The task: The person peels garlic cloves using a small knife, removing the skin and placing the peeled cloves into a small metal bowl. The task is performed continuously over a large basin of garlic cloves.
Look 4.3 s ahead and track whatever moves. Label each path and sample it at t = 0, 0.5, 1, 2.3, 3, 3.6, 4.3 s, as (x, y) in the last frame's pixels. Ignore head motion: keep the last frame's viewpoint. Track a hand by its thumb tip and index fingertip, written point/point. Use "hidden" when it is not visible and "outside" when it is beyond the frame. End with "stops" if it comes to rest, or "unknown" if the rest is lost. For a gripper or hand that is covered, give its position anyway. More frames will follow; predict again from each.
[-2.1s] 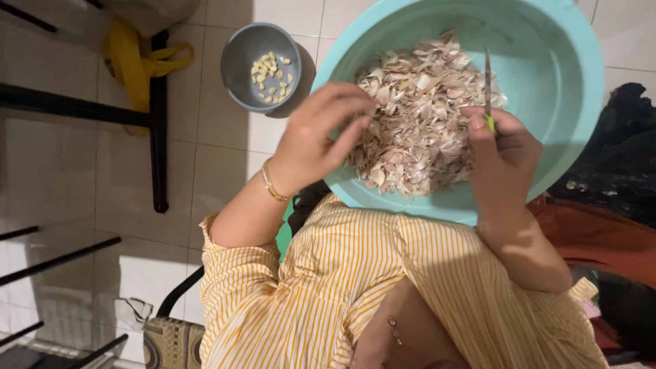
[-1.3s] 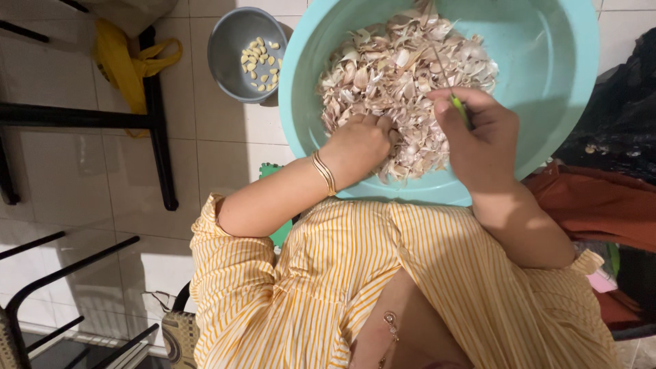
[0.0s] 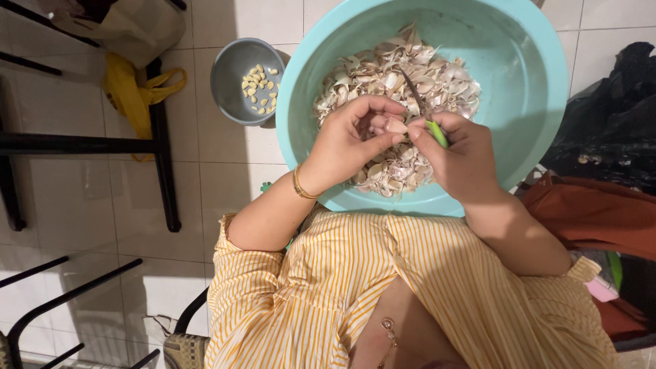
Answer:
small knife with green handle: (424, 111) (419, 126) (405, 124) (386, 110) stops
garlic clove: (397, 126) (399, 119) (391, 117) (380, 106) (384, 109) stops
left hand: (399, 140)/(401, 110) (387, 119)/(392, 108) (377, 114)/(387, 99) (372, 106)/(380, 87) (374, 111)/(382, 90) (377, 115)/(381, 96) (377, 116)/(382, 97)
right hand: (409, 125)/(409, 121) (410, 125)/(418, 126) (408, 136)/(411, 100) (392, 126)/(385, 86) (399, 119)/(391, 83) (398, 121)/(389, 86) (397, 119)/(390, 89)

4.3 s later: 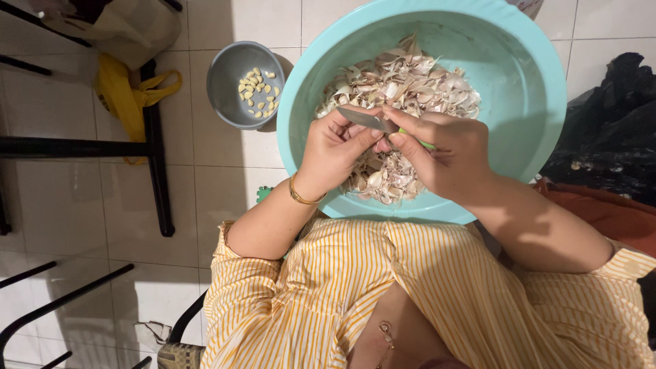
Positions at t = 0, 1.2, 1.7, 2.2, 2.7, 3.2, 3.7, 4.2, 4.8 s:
small knife with green handle: (387, 126) (391, 124) (391, 121) (396, 118) (395, 115) (390, 128) (390, 127) (392, 128) (397, 126)
left hand: (375, 132)/(380, 114) (380, 134)/(381, 124) (379, 133)/(382, 122) (383, 133)/(385, 123) (387, 138)/(392, 122) (384, 135)/(383, 123) (384, 137)/(384, 124) (385, 136)/(386, 122) (381, 140)/(386, 124)
right hand: (394, 137)/(388, 108) (397, 136)/(393, 110) (398, 132)/(394, 114) (406, 130)/(402, 112) (414, 127)/(407, 114) (405, 138)/(399, 123) (405, 137)/(401, 123) (404, 138)/(402, 121) (410, 130)/(407, 114)

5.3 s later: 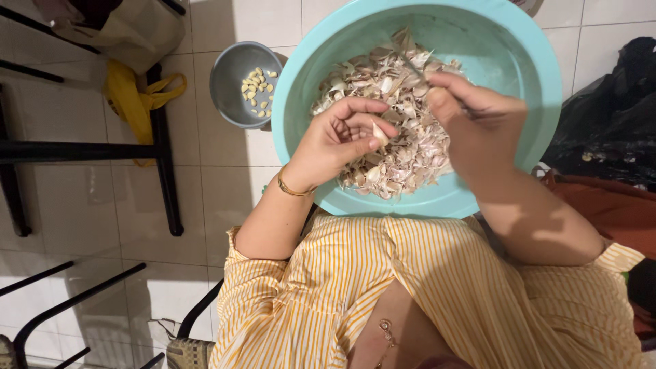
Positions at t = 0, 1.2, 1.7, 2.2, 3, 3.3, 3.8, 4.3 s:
small knife with green handle: (430, 85) (383, 122) (379, 124) (391, 111) (405, 105) (383, 119) (378, 121) (388, 123)
garlic clove: (379, 134) (366, 110) (366, 110) (372, 117) (367, 107) (369, 107) (364, 110) (371, 120)
left hand: (376, 142)/(383, 110) (363, 122)/(356, 93) (365, 124)/(354, 96) (367, 127)/(346, 106) (361, 120)/(349, 98) (365, 122)/(346, 89) (364, 122)/(343, 83) (368, 126)/(351, 88)
right hand: (434, 93)/(432, 80) (386, 132)/(375, 107) (387, 134)/(379, 111) (396, 121)/(391, 100) (404, 112)/(398, 88) (388, 131)/(380, 101) (387, 133)/(379, 110) (396, 130)/(385, 116)

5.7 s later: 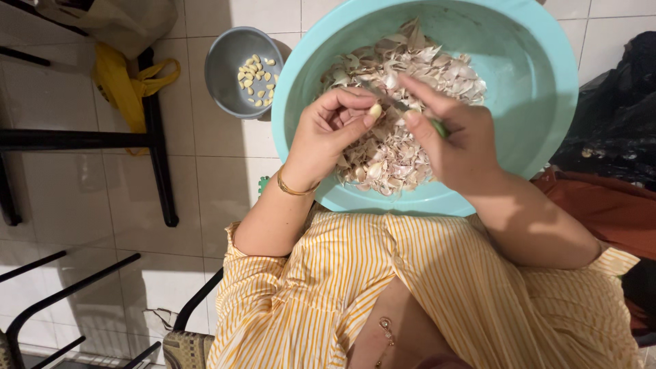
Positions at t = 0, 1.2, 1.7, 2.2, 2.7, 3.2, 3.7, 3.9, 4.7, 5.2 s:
small knife with green handle: (404, 109) (407, 89) (412, 95) (392, 117) (389, 116) (387, 120) (387, 119) (395, 111) (388, 123) (389, 124)
left hand: (371, 119)/(369, 105) (357, 107)/(367, 84) (360, 107)/(372, 85) (368, 112)/(363, 93) (370, 116)/(363, 97) (368, 115)/(363, 94) (366, 113)/(363, 91) (367, 113)/(364, 93) (376, 125)/(382, 91) (371, 116)/(383, 96)
right hand: (408, 118)/(407, 77) (419, 105)/(407, 84) (417, 110)/(409, 86) (397, 124)/(383, 98) (396, 127)/(385, 106) (394, 131)/(384, 103) (394, 130)/(383, 102) (403, 122)/(391, 99) (396, 136)/(392, 91) (396, 136)/(390, 93)

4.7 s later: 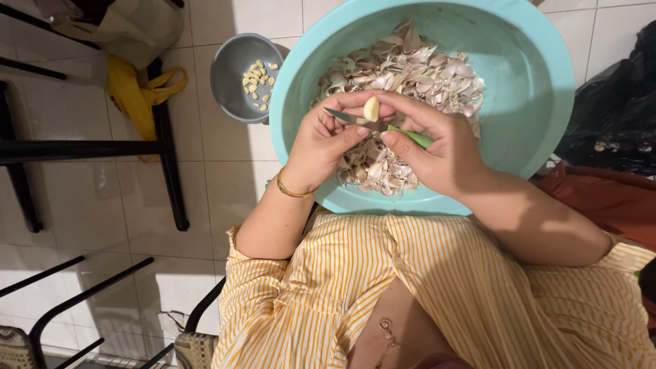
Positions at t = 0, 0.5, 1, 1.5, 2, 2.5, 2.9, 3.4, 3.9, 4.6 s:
small knife with green handle: (378, 126) (379, 127) (380, 124) (386, 120) (382, 122) (384, 121) (400, 111) (401, 112) (404, 114) (412, 112)
garlic clove: (371, 109) (371, 111) (372, 112) (371, 108) (372, 113) (370, 113) (372, 115) (384, 123) (384, 121) (391, 121)
left hand: (367, 128)/(372, 95) (362, 120)/(373, 99) (363, 125)/(376, 102) (361, 119)/(374, 96) (365, 123)/(375, 100) (363, 119)/(378, 101) (363, 120)/(375, 103) (376, 132)/(383, 117) (374, 129)/(376, 106) (362, 112)/(363, 106)
right hand: (386, 139)/(381, 94) (386, 139)/(379, 97) (386, 135)/(380, 98) (393, 131)/(387, 90) (387, 130)/(380, 99) (389, 130)/(387, 87) (395, 126)/(396, 105) (399, 118)/(403, 117) (398, 129)/(396, 103) (395, 122)/(391, 111)

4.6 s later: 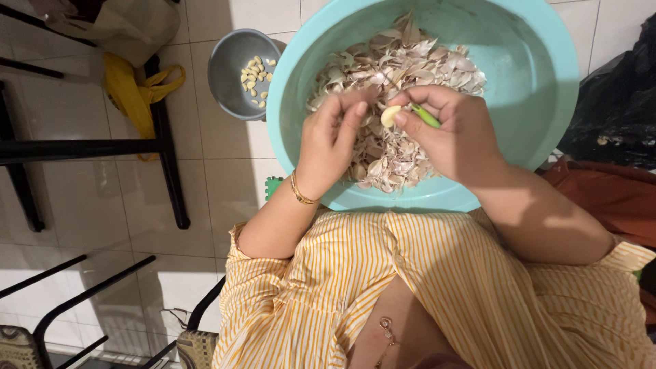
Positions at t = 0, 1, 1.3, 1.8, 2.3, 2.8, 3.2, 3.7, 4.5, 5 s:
small knife with green handle: (412, 106) (407, 113) (419, 108) (423, 94) (401, 94) (397, 95) (395, 98) (382, 121) (401, 112) (393, 116)
garlic clove: (391, 116) (387, 126) (386, 121) (392, 126) (386, 121) (382, 118) (378, 114) (373, 110) stops
left hand: (361, 107)/(362, 101) (373, 131)/(387, 118) (378, 129)/(382, 115) (386, 135)/(387, 120) (370, 127)/(379, 120) (380, 131)/(379, 116) (380, 127)/(375, 109) (368, 122)/(364, 105) (372, 124)/(365, 113) (366, 121)/(367, 106)
right hand: (396, 117)/(391, 106) (394, 124)/(395, 115) (402, 111)/(396, 111) (406, 104)/(405, 111) (394, 113)/(397, 126) (389, 116)/(388, 134) (388, 116)/(395, 127) (390, 130)/(396, 110) (404, 115)/(412, 85) (399, 125)/(407, 87)

